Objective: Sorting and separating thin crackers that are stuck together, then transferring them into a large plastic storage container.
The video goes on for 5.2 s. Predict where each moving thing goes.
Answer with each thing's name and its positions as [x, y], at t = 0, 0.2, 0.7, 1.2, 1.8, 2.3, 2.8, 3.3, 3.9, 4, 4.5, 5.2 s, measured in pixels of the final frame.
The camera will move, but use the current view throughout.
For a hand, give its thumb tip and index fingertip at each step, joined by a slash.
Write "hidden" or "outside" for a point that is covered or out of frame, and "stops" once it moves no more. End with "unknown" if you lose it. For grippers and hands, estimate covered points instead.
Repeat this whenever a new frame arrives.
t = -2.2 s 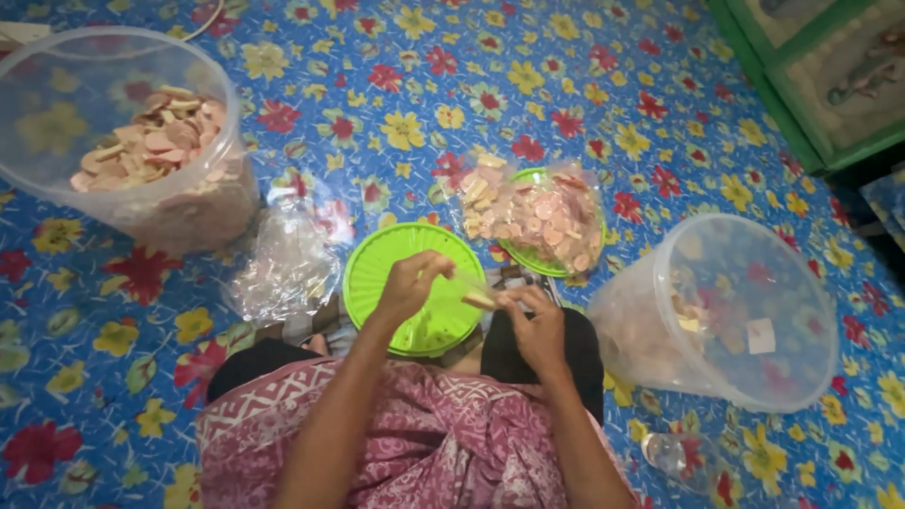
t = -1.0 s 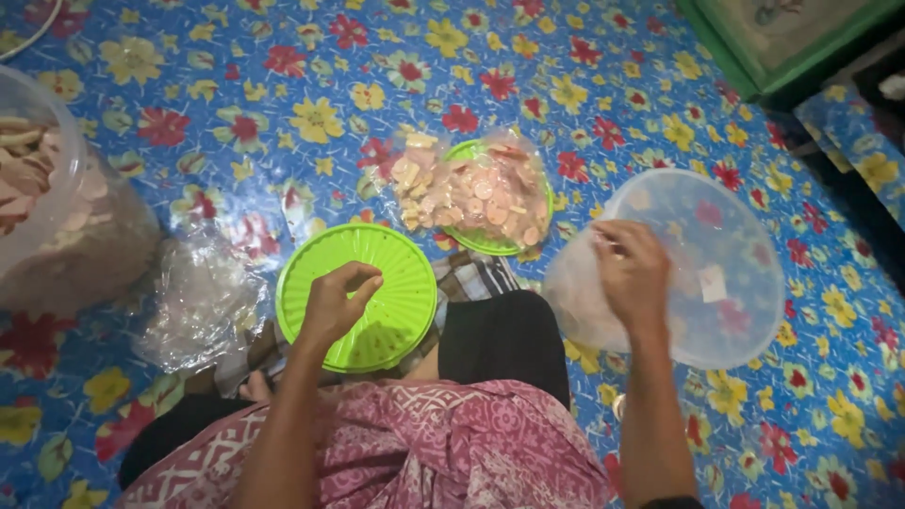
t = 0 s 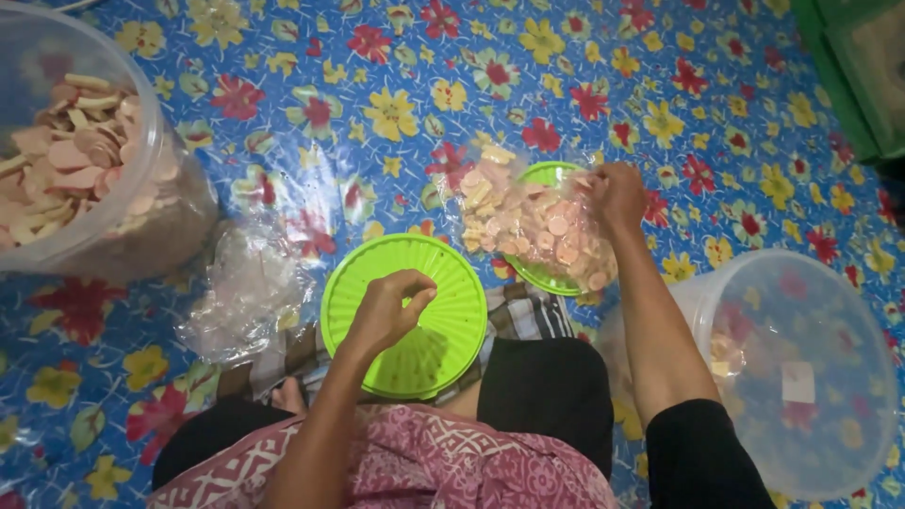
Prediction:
small clear packet with a round pink cracker: [580, 195] [596, 185] [472, 299] [441, 322] [444, 321] [446, 312] [457, 320] [586, 328] [741, 352] hidden hidden hidden
left hand: [430, 297]/[434, 289] [427, 296]/[431, 290] [443, 303]/[438, 279] [442, 325]/[442, 319] [440, 305]/[435, 311] [445, 306]/[442, 303] [448, 306]/[440, 309] [423, 293]/[426, 282] [422, 304]/[428, 297] [422, 304]/[428, 296] [425, 307]/[429, 298] [431, 307]/[433, 302]
right hand: [592, 183]/[593, 177] [614, 169]/[615, 170] [503, 284]/[501, 280] [453, 322]/[452, 317] [458, 327]/[464, 327] [448, 321]/[450, 318] [470, 328]/[473, 330] [637, 344]/[633, 344] [756, 355]/[774, 341] [702, 344]/[711, 334] [596, 234]/[604, 219] [607, 202]/[613, 194]

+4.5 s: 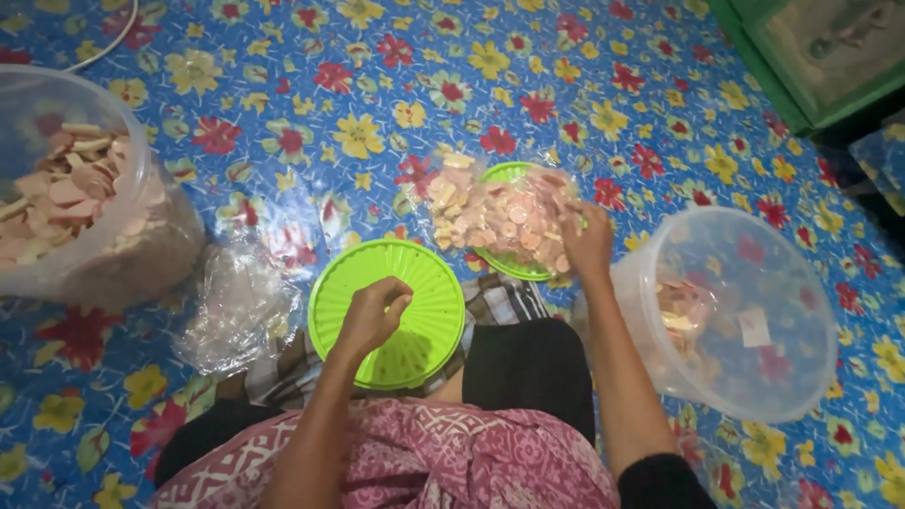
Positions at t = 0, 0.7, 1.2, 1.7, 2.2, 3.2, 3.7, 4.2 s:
small clear packet with a round pink cracker: hidden [560, 192] [450, 301] [417, 346] [416, 320] [410, 305] [412, 305] [421, 318]
left hand: [407, 302]/[410, 294] [413, 301]/[414, 296] [426, 302]/[412, 277] [406, 334]/[405, 328] [411, 315]/[410, 318] [395, 299]/[397, 307] [397, 302]/[393, 310] [406, 320]/[407, 323]
right hand: [562, 221]/[567, 206] [570, 192]/[574, 185] [482, 301]/[486, 285] [447, 334]/[445, 330] [433, 313]/[435, 306] [421, 302]/[422, 302] [431, 301]/[432, 297] [426, 319]/[426, 314]

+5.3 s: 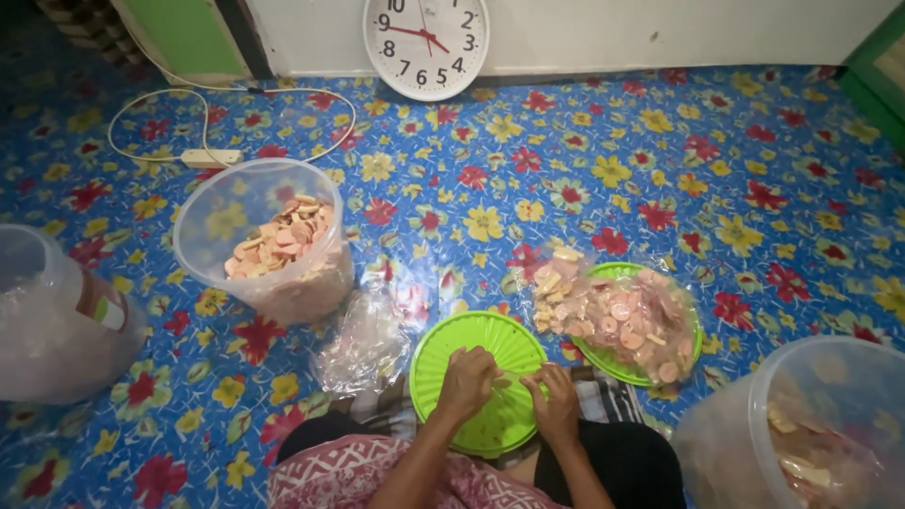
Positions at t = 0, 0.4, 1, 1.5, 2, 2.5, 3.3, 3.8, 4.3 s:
small clear packet with a round pink cracker: [509, 379] [512, 381] [524, 388] outside hidden hidden hidden hidden hidden
small clear packet of pale crackers: hidden hidden hidden hidden hidden hidden [561, 310] [548, 372] [527, 386]
left hand: [499, 372]/[493, 378] [496, 373]/[491, 380] [506, 379]/[487, 345] [506, 374]/[492, 355] [506, 382]/[499, 365] [508, 382]/[507, 368] [506, 385]/[505, 379] [487, 364]/[490, 354] [499, 382]/[495, 360]
right hand: [525, 382]/[532, 382] [531, 385]/[536, 385] [560, 392]/[559, 389] outside [726, 408]/[724, 399] [597, 325]/[595, 310] [567, 296]/[565, 288] [570, 387]/[565, 363] [549, 390]/[543, 384]

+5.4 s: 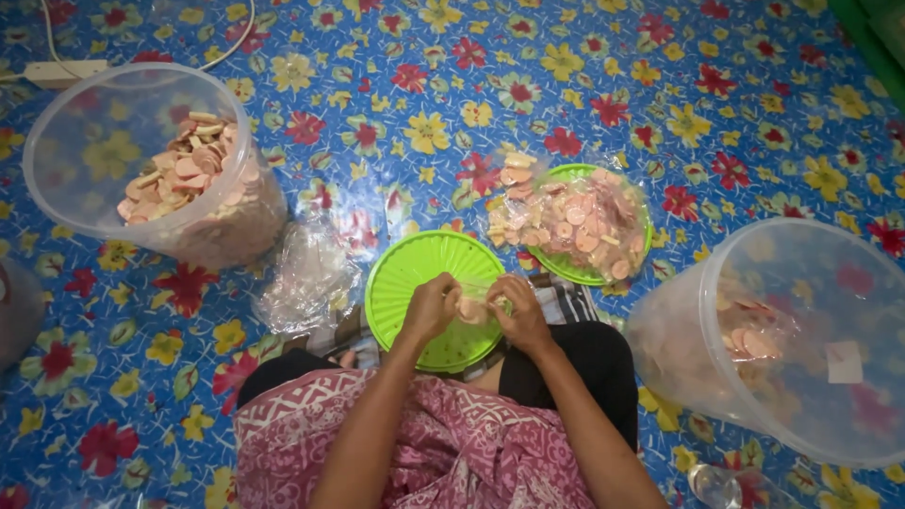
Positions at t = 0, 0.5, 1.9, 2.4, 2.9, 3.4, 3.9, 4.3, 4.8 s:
small clear packet of pale crackers: [472, 305] [475, 300] [475, 296] [473, 297] [480, 302] [571, 274] hidden hidden hidden
left hand: [457, 295]/[458, 293] [461, 287]/[460, 274] [475, 290]/[464, 295] [478, 293]/[468, 297] [473, 290]/[466, 299] [433, 279]/[431, 268] [432, 301]/[427, 286] [444, 311]/[431, 293] [442, 313]/[436, 292]
right hand: [484, 304]/[488, 300] [492, 302]/[509, 280] [489, 296]/[497, 301] [483, 301]/[486, 299] [495, 302]/[500, 304] [606, 278]/[606, 280] [811, 320]/[854, 314] [510, 306]/[510, 288] [477, 293]/[478, 280]

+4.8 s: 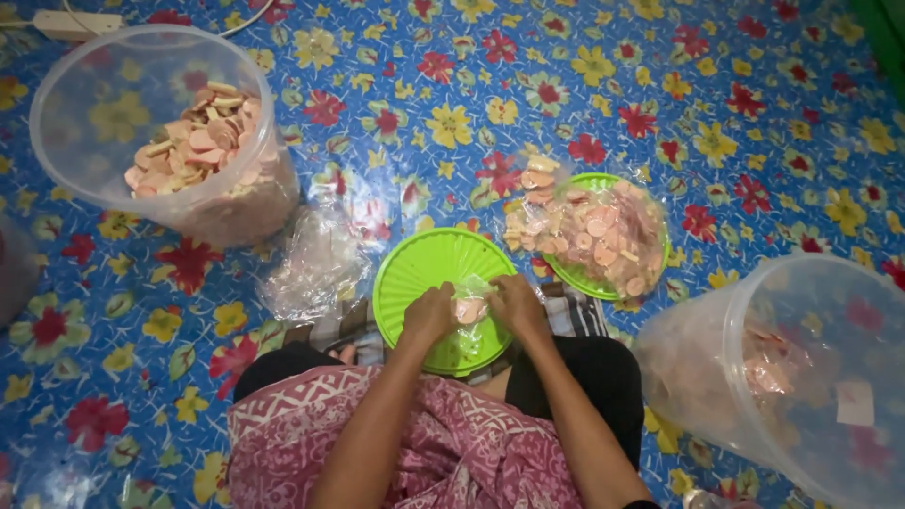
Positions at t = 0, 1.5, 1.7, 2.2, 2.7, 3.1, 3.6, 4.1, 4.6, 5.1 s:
small clear packet of pink crackers: [470, 308] [490, 307] [490, 304] [495, 306] [489, 302] [489, 300] [494, 301] [493, 298] [572, 267] [681, 329]
left hand: [454, 318]/[449, 295] [480, 304]/[477, 304] [480, 300]/[475, 303] [486, 309]/[484, 310] [480, 297]/[473, 302] [478, 298]/[471, 302] [481, 301]/[472, 304] [479, 291]/[476, 295] [447, 310]/[450, 288] [440, 320]/[443, 305]
right hand: [491, 301]/[493, 287] [495, 320]/[500, 321] [500, 319]/[506, 320] [493, 320]/[496, 317] [498, 315]/[501, 317] [499, 319]/[507, 321] [500, 321]/[503, 321] [504, 314]/[509, 317] [615, 305]/[618, 310] [845, 418]/[896, 405]

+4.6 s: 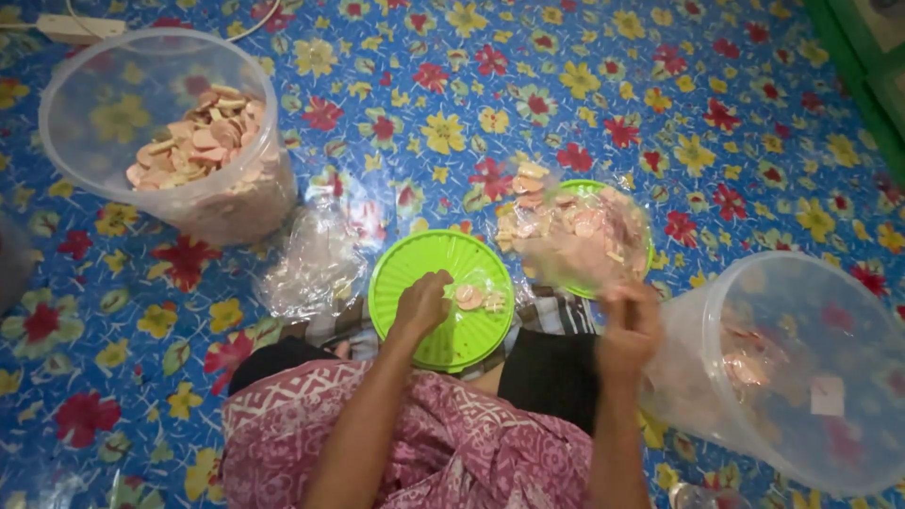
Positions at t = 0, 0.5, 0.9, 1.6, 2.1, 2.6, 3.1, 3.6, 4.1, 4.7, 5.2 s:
small clear packet of pink crackers: [566, 263] [666, 321] [751, 371] stops
small clear packet of pink and cream crackers: [475, 298] [475, 298] [475, 298] [466, 292] [477, 295] [493, 304] stops
left hand: [446, 302]/[450, 281] [440, 312]/[442, 299] [444, 309]/[443, 297] [447, 307]/[449, 295] [463, 288]/[465, 286] [483, 310]/[478, 318] [477, 301]/[476, 308] [476, 303]/[474, 311] [470, 294]/[467, 300] [479, 316]/[479, 319] [472, 294]/[468, 301]
right hand: [610, 289]/[613, 292] [818, 391]/[862, 374] [604, 324]/[612, 311] [486, 296]/[494, 286] [486, 300]/[490, 297] [489, 315]/[490, 316] [495, 312]/[500, 311] [486, 309]/[488, 308] [489, 304]/[493, 308] [483, 319]/[487, 314] [491, 312]/[495, 311]

